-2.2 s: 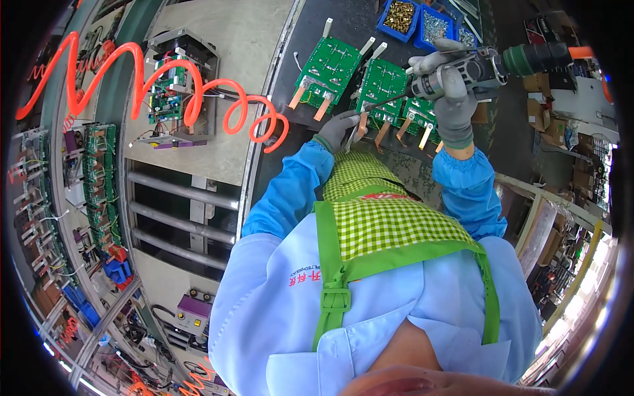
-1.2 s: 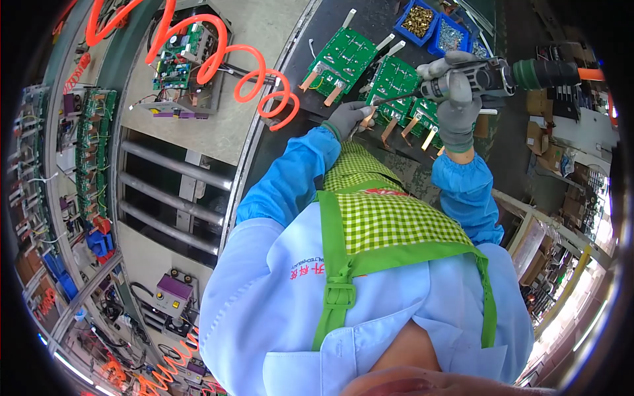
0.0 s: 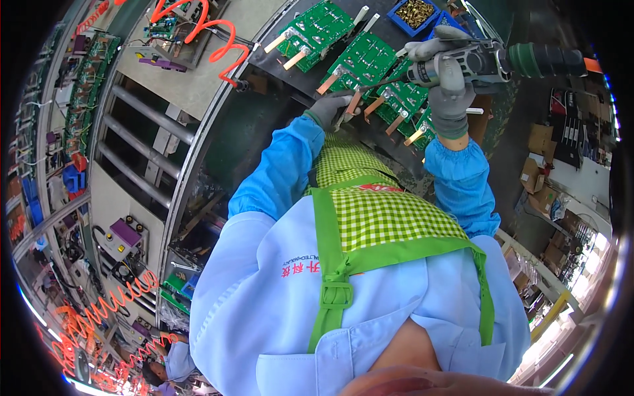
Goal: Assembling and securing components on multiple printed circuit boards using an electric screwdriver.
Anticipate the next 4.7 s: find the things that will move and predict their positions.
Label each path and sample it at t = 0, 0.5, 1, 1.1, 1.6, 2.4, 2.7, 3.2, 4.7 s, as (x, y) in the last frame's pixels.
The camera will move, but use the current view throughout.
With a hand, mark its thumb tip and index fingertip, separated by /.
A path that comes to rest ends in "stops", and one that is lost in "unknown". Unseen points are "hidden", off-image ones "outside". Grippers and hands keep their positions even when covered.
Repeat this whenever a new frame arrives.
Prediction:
electric screwdriver: (482, 64) (475, 63) (473, 56) (473, 58) (468, 52) (461, 47) (462, 48) (512, 77) (497, 82)
small metal wrench: (343, 116) (344, 113) (346, 116) (344, 117) (348, 120) (345, 120) (345, 118) (345, 124) (364, 122)
left hand: (349, 97)/(357, 95) (351, 98)/(358, 97) (353, 97)/(360, 97) (352, 97)/(360, 97) (353, 98)/(362, 97) (358, 97)/(364, 99) (356, 97)/(364, 100) (352, 111)/(358, 110) (377, 99)/(384, 108)
right hand: (450, 61)/(441, 30) (440, 57)/(440, 28) (448, 52)/(440, 23) (446, 52)/(439, 24) (443, 48)/(439, 20) (431, 46)/(427, 25) (433, 47)/(425, 24) (495, 72)/(487, 41) (476, 73)/(472, 54)

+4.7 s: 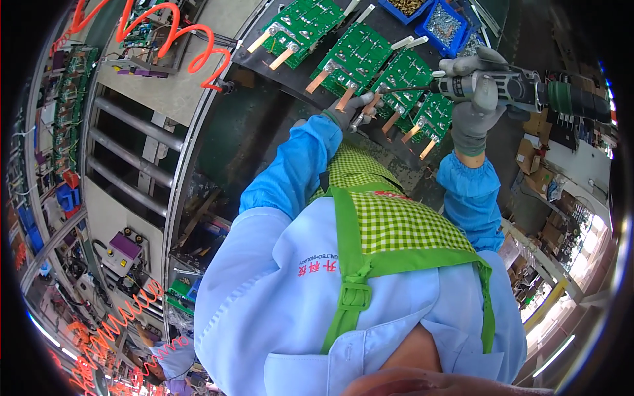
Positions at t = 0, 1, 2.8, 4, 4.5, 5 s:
electric screwdriver: (505, 89) (508, 84) (523, 115) stops
small metal wrench: (359, 118) (358, 116) (378, 135) stops
left hand: (371, 94)/(379, 102) (371, 95)/(377, 93) (388, 111)/(395, 113) stops
right hand: (483, 79)/(478, 56) (481, 76)/(480, 49) (506, 112)/(500, 86) (503, 110)/(499, 88) (505, 108)/(497, 85) (503, 109)/(498, 81)

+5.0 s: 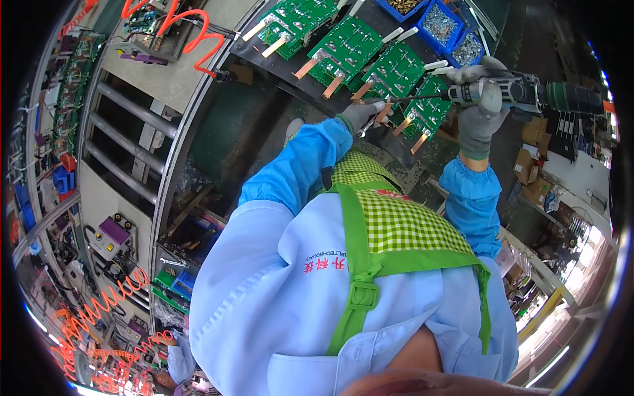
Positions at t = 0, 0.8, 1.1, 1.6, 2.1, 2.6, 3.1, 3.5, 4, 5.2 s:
electric screwdriver: (513, 93) (538, 131) (525, 129) (525, 125) (524, 127) (526, 124) (543, 157) (532, 152) (535, 148) (531, 137)
small metal wrench: (368, 126) (373, 138) (387, 138) (383, 138) (383, 138) (382, 138) (387, 147) (399, 153) stops
left hand: (381, 104)/(387, 106) (379, 126)/(382, 125) (395, 120)/(401, 118) (396, 117)/(402, 118) (396, 116)/(403, 118) (396, 116)/(400, 116) (393, 142)/(397, 142) (410, 133)/(415, 133) stops
right hand: (490, 86)/(484, 60) (528, 134)/(519, 95) (510, 128)/(504, 94) (511, 122)/(506, 90) (513, 125)/(506, 99) (515, 124)/(506, 90) (539, 159)/(535, 124) (523, 156)/(518, 119) (525, 153)/(518, 115) (512, 136)/(513, 113)

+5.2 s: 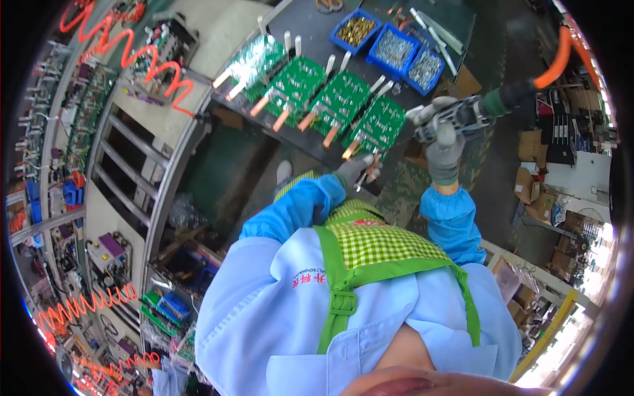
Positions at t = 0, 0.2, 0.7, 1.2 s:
electric screwdriver: (466, 114) (458, 79) (407, 41) (378, 47)
small metal wrench: (364, 177) (352, 175) (229, 51) hidden
left hand: (370, 157)/(378, 161) (361, 165)/(365, 167) (243, 50)/(250, 41) (287, 20)/(298, 16)
right hand: (439, 120)/(439, 97) (439, 93)/(438, 70) (408, 54)/(417, 39) (383, 61)/(394, 49)

